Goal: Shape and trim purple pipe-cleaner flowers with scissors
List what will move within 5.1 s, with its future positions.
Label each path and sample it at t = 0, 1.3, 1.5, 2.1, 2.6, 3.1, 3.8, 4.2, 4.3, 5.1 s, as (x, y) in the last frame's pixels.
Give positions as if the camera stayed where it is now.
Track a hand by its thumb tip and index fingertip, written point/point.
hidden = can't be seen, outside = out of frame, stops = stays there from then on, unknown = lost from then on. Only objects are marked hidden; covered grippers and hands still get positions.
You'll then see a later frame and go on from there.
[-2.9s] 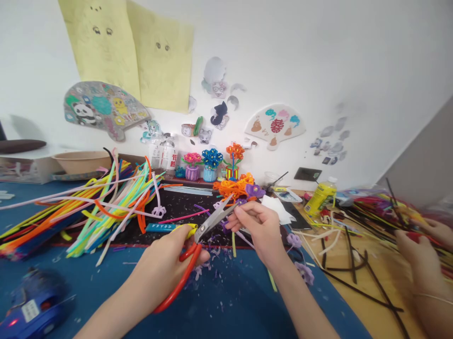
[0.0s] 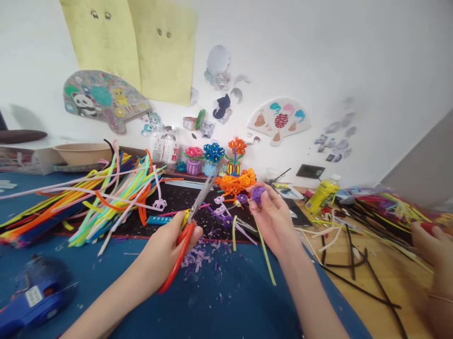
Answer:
scissors with red and yellow handles: (191, 218) (201, 231) (201, 231) (202, 235) (193, 220) (173, 214) (162, 210) (174, 208) (181, 213) (192, 227)
purple pipe-cleaner flower with short stem: (258, 195) (255, 198) (254, 198) (253, 198) (251, 198) (240, 214) (231, 226) (248, 208) (254, 207) (263, 208)
left hand: (201, 226)/(193, 235) (200, 242)/(187, 242) (201, 241)/(187, 243) (205, 246)/(184, 256) (204, 232)/(195, 239) (197, 219)/(189, 248) (187, 216)/(180, 243) (186, 216)/(176, 221) (187, 221)/(173, 220) (193, 237)/(175, 240)
right hand: (261, 193)/(257, 188) (258, 201)/(259, 191) (257, 201)/(258, 191) (257, 199)/(257, 191) (254, 194)/(253, 196) (231, 213)/(232, 205) (225, 244)/(224, 217) (249, 195)/(243, 203) (255, 191)/(248, 202) (260, 195)/(261, 196)

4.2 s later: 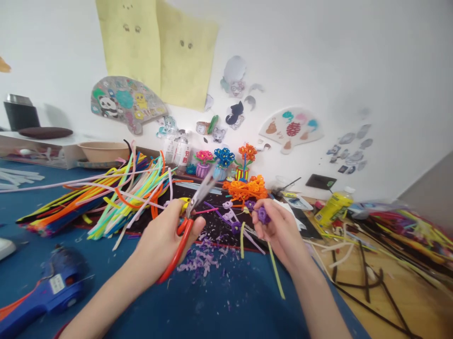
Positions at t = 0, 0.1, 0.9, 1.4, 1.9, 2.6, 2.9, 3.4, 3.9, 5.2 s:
scissors with red and yellow handles: (190, 209) (195, 214) (204, 229) (204, 230) (207, 228) (208, 230) (208, 231) (207, 232) (197, 214) (203, 225)
purple pipe-cleaner flower with short stem: (263, 215) (268, 214) (278, 216) (280, 215) (272, 218) (267, 220) (268, 220) (267, 220) (262, 222) (266, 212)
left hand: (202, 218)/(190, 222) (201, 222)/(187, 220) (205, 239)/(187, 240) (205, 244)/(185, 246) (207, 241)/(198, 235) (208, 241)/(194, 239) (209, 243)/(192, 242) (208, 246)/(188, 247) (208, 224)/(198, 238) (200, 232)/(190, 229)
right hand: (265, 202)/(257, 209) (270, 199)/(262, 209) (275, 203)/(276, 204) (278, 203)/(278, 202) (271, 206)/(271, 204) (266, 210)/(266, 206) (268, 210)/(269, 206) (266, 212)/(267, 207) (264, 205)/(259, 210) (267, 202)/(259, 211)

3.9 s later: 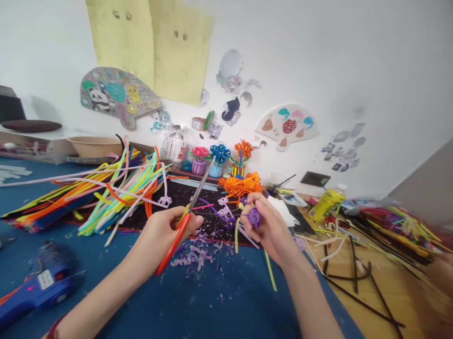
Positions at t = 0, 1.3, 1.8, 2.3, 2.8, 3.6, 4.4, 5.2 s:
scissors with red and yellow handles: (188, 210) (195, 220) (196, 222) (198, 222) (199, 225) (199, 227) (179, 216) (172, 216)
purple pipe-cleaner flower with short stem: (254, 218) (258, 208) (262, 206) (263, 205) (261, 207) (263, 206) (262, 207) (238, 220)
left hand: (201, 220)/(190, 234) (193, 228)/(183, 225) (194, 233)/(182, 230) (199, 237)/(183, 237) (198, 237)/(187, 233) (198, 241)/(183, 240) (177, 221)/(166, 223) (208, 222)/(206, 229)
right hand: (256, 201)/(251, 205) (259, 197)/(252, 206) (262, 196)/(255, 206) (264, 196)/(255, 205) (262, 198)/(253, 206) (264, 197)/(254, 205) (263, 193)/(253, 208) (235, 205)/(227, 223)

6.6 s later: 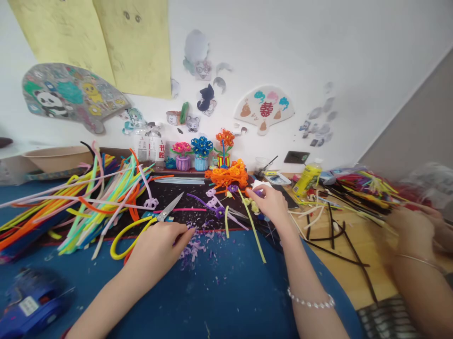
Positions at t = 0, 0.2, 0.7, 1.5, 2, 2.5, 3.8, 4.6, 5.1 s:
purple pipe-cleaner flower with long purple stem: (219, 213) (219, 213) (219, 213) (216, 206) (223, 201) (220, 202) (241, 186) (238, 199) (215, 206)
left hand: (192, 230)/(179, 250) (191, 230)/(179, 249) (188, 231)/(177, 248) (185, 224)/(182, 233) (213, 206)/(212, 214) (208, 210)/(213, 215) (207, 204)/(207, 216) (212, 231)/(195, 243) (207, 218)/(208, 220)
right hand: (250, 191)/(254, 194) (254, 191)/(257, 185) (229, 205)/(226, 204) (215, 205)/(219, 207) (227, 193)/(221, 205) (218, 216)/(212, 200) (236, 187)/(234, 183) (238, 187)/(237, 200) (214, 205)/(213, 213)

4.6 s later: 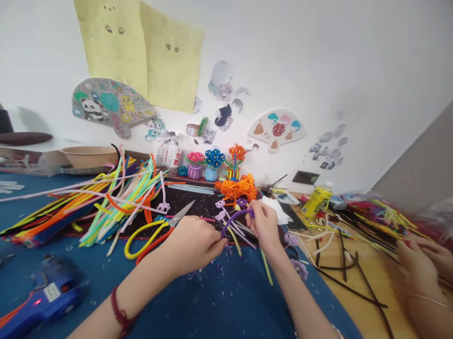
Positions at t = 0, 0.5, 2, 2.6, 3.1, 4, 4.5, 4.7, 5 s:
purple pipe-cleaner flower with long purple stem: (252, 212) (230, 216) (222, 216) (229, 211) (219, 222) (221, 232) (225, 234) (225, 235) (224, 240)
left hand: (225, 240)/(207, 250) (223, 227)/(223, 228) (213, 215)/(210, 220) (208, 210)/(207, 209) (221, 207)/(218, 216) (216, 207)/(211, 216) (212, 203)/(207, 216) (204, 194)/(200, 208) (203, 196)/(196, 210)
right hand: (252, 200)/(249, 212) (229, 214)/(227, 223) (223, 218)/(218, 215) (229, 219)/(232, 205) (218, 232)/(221, 212) (219, 228)/(219, 230) (221, 227)/(222, 230) (221, 226)/(220, 231) (217, 229)/(215, 231)

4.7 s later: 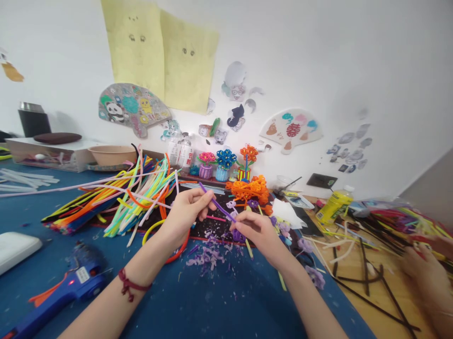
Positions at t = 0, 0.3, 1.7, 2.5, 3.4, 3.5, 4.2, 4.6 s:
scissors with red and yellow handles: (174, 224) (174, 224) (174, 224) (188, 216) (201, 208) (213, 197) (237, 218) (235, 216)
purple pipe-cleaner flower with long purple stem: (239, 234) (238, 239) (226, 243) (252, 212) (259, 198) (259, 198) (255, 199) (253, 203)
left hand: (219, 193)/(214, 206) (218, 194)/(210, 208) (202, 184)/(200, 197) (187, 230)/(183, 233) (186, 221)/(187, 211) (199, 214)/(196, 205) (233, 233)/(224, 214) (229, 229)/(222, 217)
right hand: (234, 225)/(233, 230) (230, 228)/(228, 229) (231, 232)/(225, 234) (249, 209)/(245, 199) (257, 204)/(257, 190) (260, 203)/(257, 191) (255, 208)/(255, 201) (255, 209)/(254, 201)

